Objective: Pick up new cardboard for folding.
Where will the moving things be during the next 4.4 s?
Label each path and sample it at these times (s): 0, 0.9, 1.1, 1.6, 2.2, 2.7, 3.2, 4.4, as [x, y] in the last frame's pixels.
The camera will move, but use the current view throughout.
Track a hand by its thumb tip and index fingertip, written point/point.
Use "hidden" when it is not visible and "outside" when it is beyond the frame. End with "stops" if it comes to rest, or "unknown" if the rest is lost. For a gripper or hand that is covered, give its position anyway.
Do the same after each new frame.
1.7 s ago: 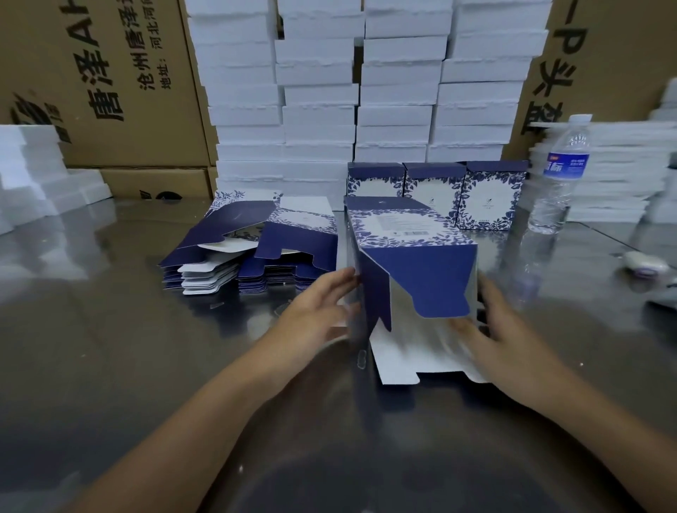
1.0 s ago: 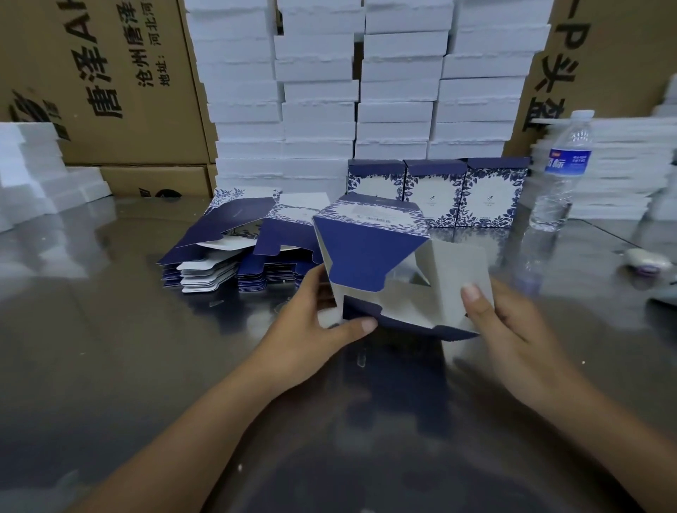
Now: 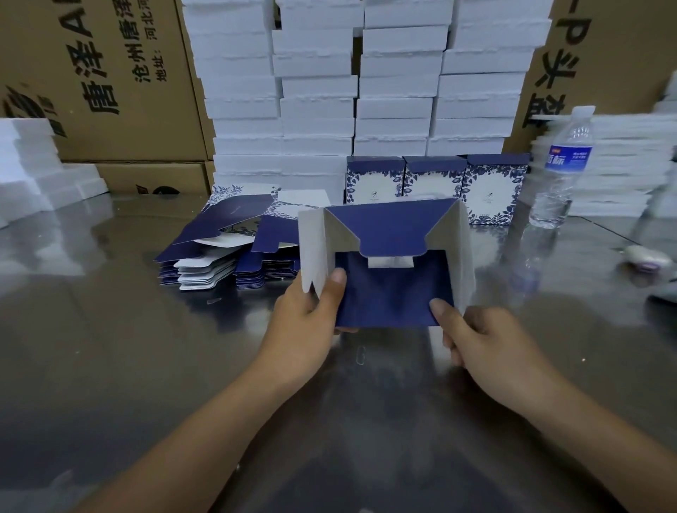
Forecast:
blue and white floral cardboard box: [389, 264] [419, 218] [428, 212] [414, 224] [420, 237] [419, 243] [421, 238] [385, 276]
left hand: [339, 264]/[353, 259] [356, 295]/[362, 331] [377, 294]/[368, 328] [388, 303]/[378, 342] [404, 305]/[403, 343] [407, 319]/[405, 343] [386, 288]/[385, 309] [356, 255]/[348, 242]
right hand: [433, 294]/[451, 350] [437, 301]/[453, 344] [436, 290]/[451, 347] [422, 298]/[455, 350] [418, 305]/[445, 352] [418, 303]/[431, 357] [421, 302]/[434, 340] [441, 298]/[458, 260]

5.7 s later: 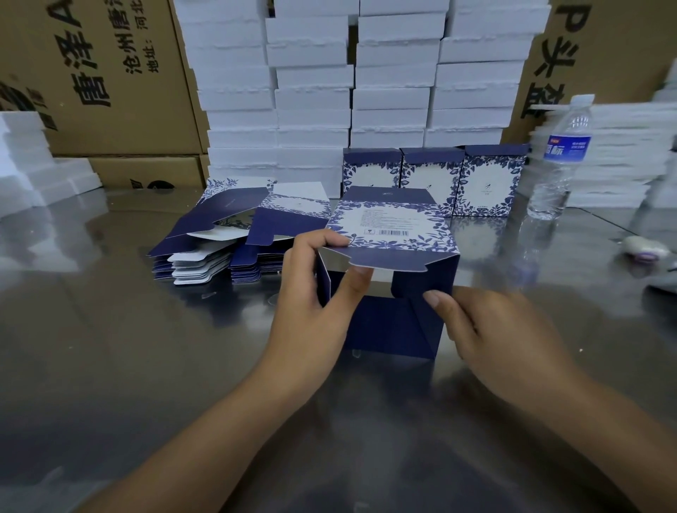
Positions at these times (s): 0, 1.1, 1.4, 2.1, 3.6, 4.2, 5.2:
blue and white floral cardboard box: [391, 270] [392, 269] [389, 269] [424, 276] [412, 279] [414, 278] [418, 277]
left hand: [375, 261]/[360, 243] [379, 256]/[361, 241] [372, 255]/[359, 239] [393, 273]/[374, 219] [366, 287]/[321, 324] [368, 313]/[329, 338] [360, 340]/[337, 347]
right hand: [434, 296]/[464, 334] [415, 336]/[449, 351] [411, 341]/[453, 352] [467, 256]/[453, 242] [470, 255]/[429, 244] [470, 256]/[431, 244] [477, 253]/[435, 243]

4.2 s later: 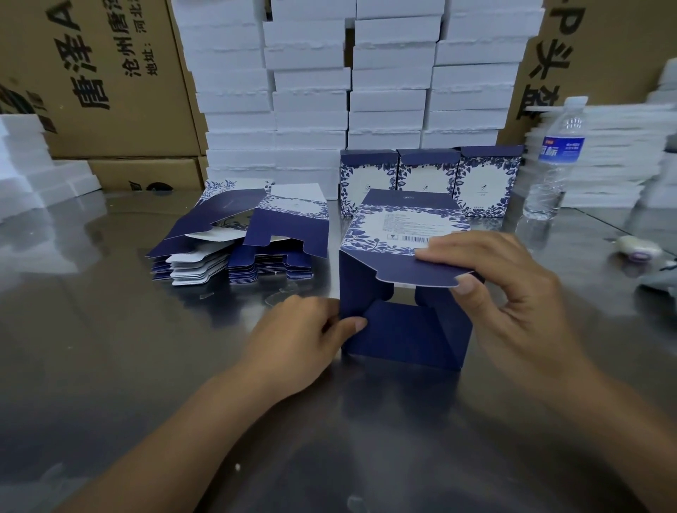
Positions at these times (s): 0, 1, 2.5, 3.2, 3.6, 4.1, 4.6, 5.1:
blue and white floral cardboard box: [407, 277] [411, 276] [402, 300] [399, 292] [400, 288] [397, 284] [391, 281] [400, 280]
left hand: [363, 312]/[325, 336] [356, 338]/[333, 346] [401, 274]/[398, 274] [369, 267]/[373, 252] [356, 255]/[357, 256] [349, 248]/[348, 254] [367, 272]/[356, 215] [379, 299]/[355, 226]
right hand: [459, 254]/[422, 243] [466, 252]/[427, 243] [414, 274]/[409, 261] [435, 265]/[434, 255] [446, 258]/[438, 258] [461, 244]/[451, 254] [449, 261]/[442, 240] [402, 305]/[447, 241]

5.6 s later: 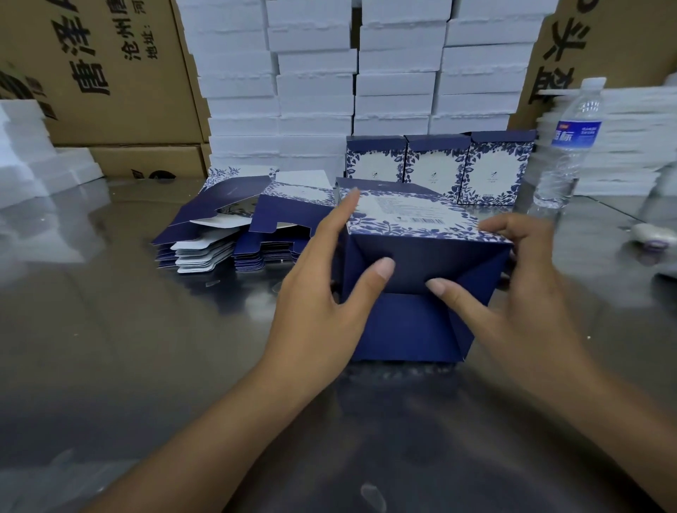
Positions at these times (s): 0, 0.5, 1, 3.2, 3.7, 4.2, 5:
blue and white floral cardboard box: [415, 273] [369, 272] [402, 231] [374, 197] [375, 235] [387, 237] [395, 244]
left hand: [388, 259]/[363, 187] [290, 206]/[314, 184] [298, 234]/[318, 229] [407, 324]/[349, 171] [374, 260]/[370, 220] [365, 241]/[368, 266] [337, 233]/[349, 254]
right hand: [431, 283]/[484, 223] [436, 268]/[433, 259] [481, 245]/[468, 223] [383, 154]/[366, 171] [375, 229]/[390, 237] [401, 230]/[416, 262] [418, 242]/[439, 280]

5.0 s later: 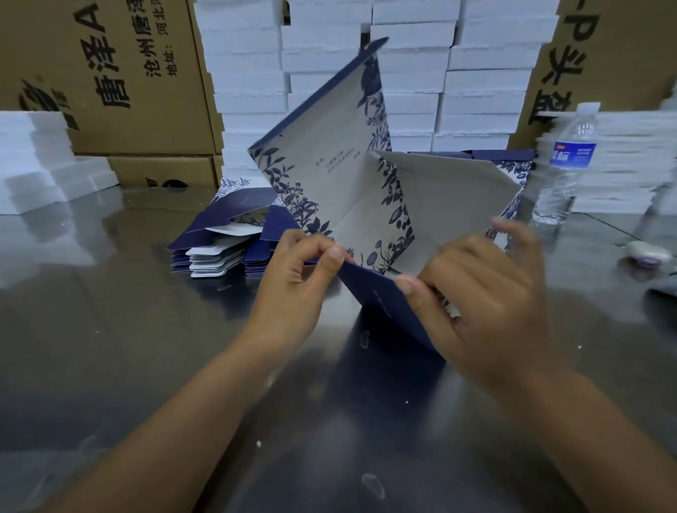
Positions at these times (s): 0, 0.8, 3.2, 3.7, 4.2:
blue and white floral cardboard box: [397, 254] [389, 269] [432, 325] [435, 333] [433, 340]
left hand: [344, 243]/[355, 262] [297, 221]/[320, 237] unknown
right hand: [417, 252]/[436, 287] [477, 228]/[466, 194] [473, 246]/[512, 260] [482, 241]/[484, 232] [486, 242]/[491, 230]

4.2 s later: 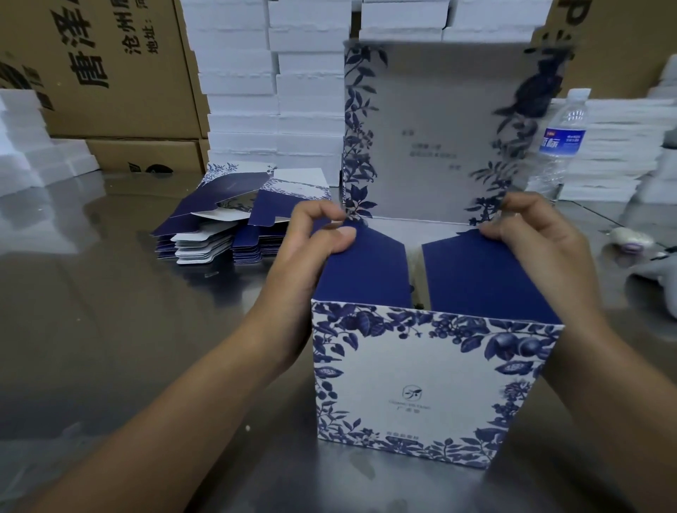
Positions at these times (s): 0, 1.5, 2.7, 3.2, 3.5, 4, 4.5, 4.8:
blue and white floral cardboard box: [423, 323] [416, 327] [415, 331] [413, 334] [410, 334] [412, 303] [377, 272] [374, 271]
left hand: [337, 234]/[347, 224] [386, 218]/[384, 241] [338, 201]/[322, 229] [328, 200]/[318, 236] [327, 194]/[321, 206] [408, 241]/[395, 223] [373, 231]/[372, 217] [368, 227]/[371, 221]
right hand: [477, 224]/[483, 212] [379, 206]/[395, 226] [403, 211]/[404, 233] unknown

